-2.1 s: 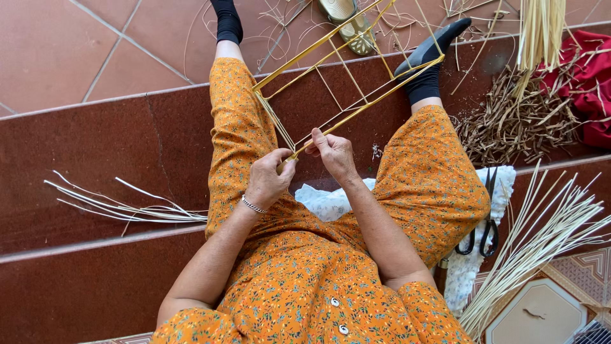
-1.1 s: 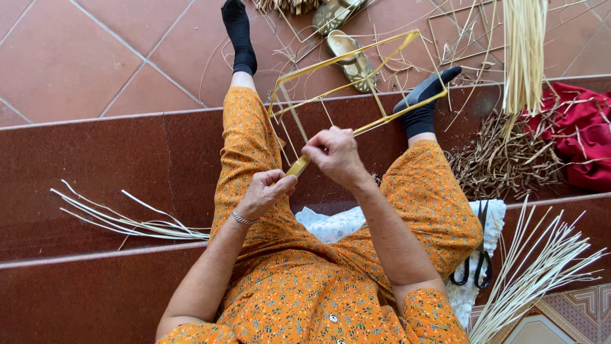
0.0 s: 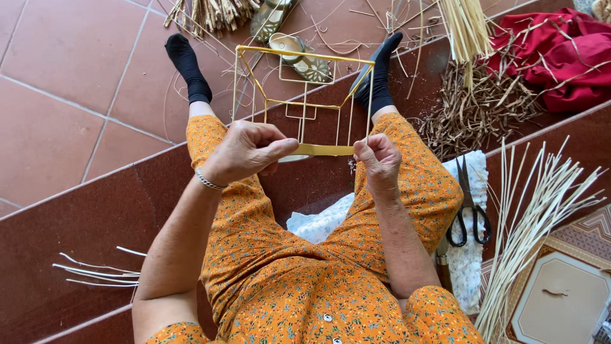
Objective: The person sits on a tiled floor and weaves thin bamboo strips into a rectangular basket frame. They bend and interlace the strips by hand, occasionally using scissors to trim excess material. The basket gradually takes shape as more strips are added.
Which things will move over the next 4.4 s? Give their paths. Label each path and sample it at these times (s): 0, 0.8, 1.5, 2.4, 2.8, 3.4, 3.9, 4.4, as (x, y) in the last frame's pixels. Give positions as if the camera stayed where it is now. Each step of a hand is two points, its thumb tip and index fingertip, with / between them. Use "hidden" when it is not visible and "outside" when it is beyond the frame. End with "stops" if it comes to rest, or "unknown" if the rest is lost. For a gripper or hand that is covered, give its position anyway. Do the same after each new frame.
yellow wire basket frame: (304, 100) (305, 106) (294, 96) (290, 93) stops
roll of yellow tape: (289, 154) (217, 158) (206, 175) (231, 172) stops
left hand: (290, 146)/(288, 153) (245, 149)/(215, 146) (272, 160)/(258, 162) (288, 166)/(283, 164) (289, 162)/(285, 159) (291, 164)/(282, 165) stops
right hand: (360, 145)/(364, 148) (366, 148)/(371, 150) (364, 100)/(377, 95) (335, 111)/(336, 102) (349, 90)/(348, 80) (336, 109)/(331, 104) (332, 114)/(327, 108) (327, 127)/(317, 118)

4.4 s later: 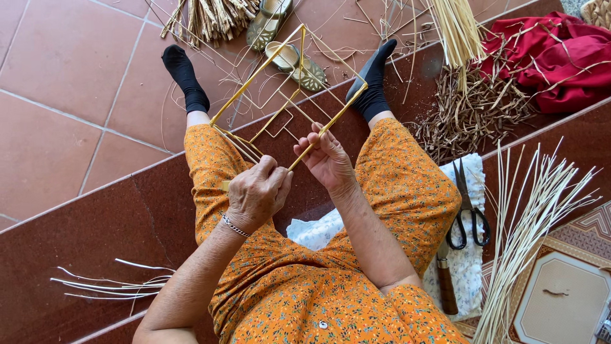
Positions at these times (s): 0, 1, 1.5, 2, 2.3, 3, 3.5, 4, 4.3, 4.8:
yellow wire basket frame: (289, 98) (286, 98) (287, 98) (289, 95) (289, 96) (286, 100) (259, 101) (280, 114) (283, 114) (283, 120)
roll of yellow tape: (227, 185) (227, 185) (230, 188) (253, 186) (267, 184) (274, 190) (310, 137) (312, 151) (274, 164) (218, 181)
left hand: (291, 173)/(281, 176) (290, 171)/(280, 176) (290, 175)/(283, 176) (294, 179)/(283, 167) (280, 183)/(260, 158) (287, 187)/(276, 185) (286, 154)/(297, 148) (315, 154)/(315, 154) (270, 157)/(273, 166) (213, 173)/(215, 179)
right hand: (326, 133)/(315, 125) (302, 154)/(291, 155) (320, 125)/(305, 132) (295, 155)/(285, 160) (301, 151)/(290, 158) (267, 174)/(274, 175) (354, 102)/(351, 107) (362, 126)/(362, 128) stops

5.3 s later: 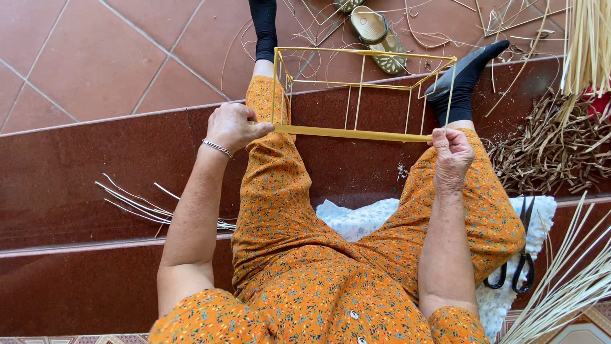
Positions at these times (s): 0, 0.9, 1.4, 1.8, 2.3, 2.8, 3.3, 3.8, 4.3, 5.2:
yellow wire basket frame: (361, 94) (365, 86) (362, 82) (363, 81) (362, 81) (364, 80) (363, 80) (365, 79) stops
roll of yellow tape: (258, 132) (262, 149) (276, 158) (276, 157) (277, 159) (278, 159) (277, 160) (278, 166) (282, 166) (283, 167)
left hand: (272, 130)/(255, 125) (311, 150)/(305, 153) (325, 164)/(319, 167) (324, 162)/(318, 166) (325, 161)/(318, 168) (326, 162)/(319, 168) (327, 164)/(322, 164) (329, 163)/(320, 166) (335, 162)/(329, 160) (334, 164)/(324, 166)
right hand: (437, 131)/(438, 132) (454, 89)/(466, 93) (438, 70)/(434, 76) (395, 104)/(411, 90) (371, 120)/(397, 107) (376, 119)/(371, 123) (333, 149)/(334, 138) (352, 132)/(349, 128) (377, 118)/(366, 121) (414, 87)/(420, 92)

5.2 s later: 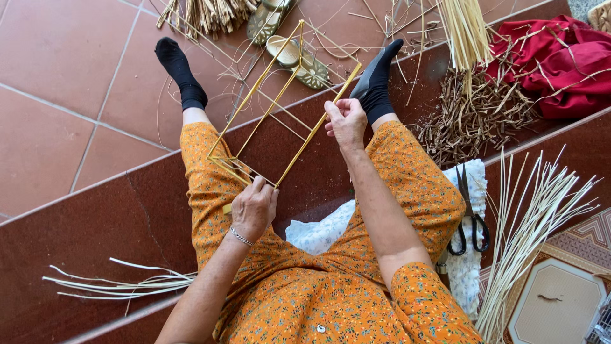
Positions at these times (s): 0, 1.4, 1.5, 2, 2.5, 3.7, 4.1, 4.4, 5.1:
yellow wire basket frame: (284, 107) (288, 102) (292, 103) (301, 101) (298, 101) (292, 103) (292, 107) (299, 104) (300, 105)
roll of yellow tape: (229, 208) (232, 204) (238, 203) (254, 196) (288, 192) (287, 189) (288, 187) stops
large black scissors: (467, 216) (467, 216) (467, 216) (467, 216) (467, 216) (464, 207) (469, 210) (463, 219) (335, 204)
left hand: (278, 191)/(269, 195) (280, 185)/(273, 190) (287, 183)/(279, 188) (303, 176)/(294, 182) (297, 195)/(278, 171) (285, 175)/(286, 171) (287, 178)/(283, 173) (288, 181)/(286, 179) (288, 185)/(288, 186)
right hand: (327, 102)/(335, 104) (316, 115)/(317, 121) (322, 113)/(321, 115) (317, 132)/(328, 119) (300, 162)/(301, 162) (458, 229)/(473, 217) (466, 233)/(486, 218) (457, 246)/(465, 206) (344, 212)/(348, 217)

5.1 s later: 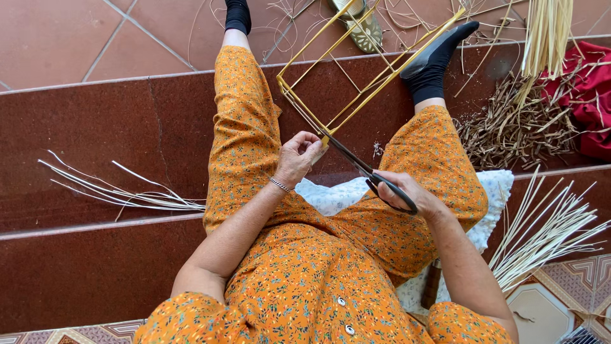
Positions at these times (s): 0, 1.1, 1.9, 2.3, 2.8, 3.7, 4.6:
yellow wire basket frame: (361, 62) (363, 63) (354, 77) (328, 106) (373, 126) (393, 96) (373, 91)
roll of yellow tape: (323, 142) (316, 161) (346, 135) (325, 163) (366, 171) (353, 149) (308, 126)
large black scissors: (370, 175) (496, 231) (501, 246) stops
left hand: (320, 143)/(320, 144) (320, 145)/(320, 143) (362, 103)/(360, 103) (370, 175)/(365, 166) (376, 182)/(375, 171) (346, 153)/(349, 138) (324, 124)/(307, 116)
right hand: (378, 185)/(374, 192) (477, 237)/(504, 235) (420, 161)/(436, 145) (427, 140)/(434, 96) (445, 122)/(441, 121) (361, 159)/(370, 145) (394, 114)/(400, 119)

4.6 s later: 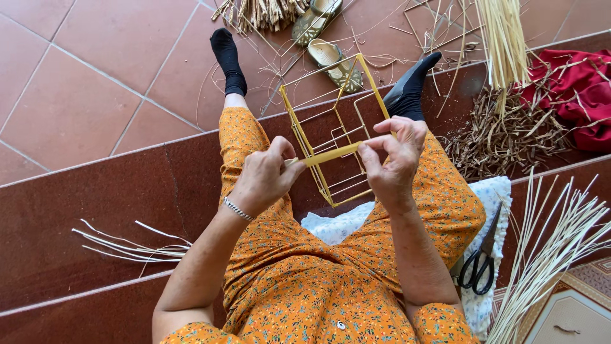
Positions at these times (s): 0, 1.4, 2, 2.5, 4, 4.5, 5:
yellow wire basket frame: (339, 129) (335, 129) (332, 129) (332, 127) (329, 114) (328, 124) (336, 137)
roll of yellow tape: (289, 166) (264, 171) hidden hidden hidden hidden hidden
large black scissors: (484, 254) (484, 254) (484, 254) (484, 254) (475, 243) (484, 253) (358, 227)
left hand: (303, 163)/(287, 158) (315, 142)/(310, 145) (317, 144)/(307, 149) (319, 143)/(307, 150) (310, 131)/(305, 127) (297, 154)/(297, 138) (307, 158)/(304, 157)
right hand: (360, 146)/(366, 149) (357, 126)/(354, 122) (351, 132)/(346, 111) (352, 126)/(357, 125) (465, 260)/(489, 256) (492, 280)/(463, 238) (378, 251)/(351, 225)

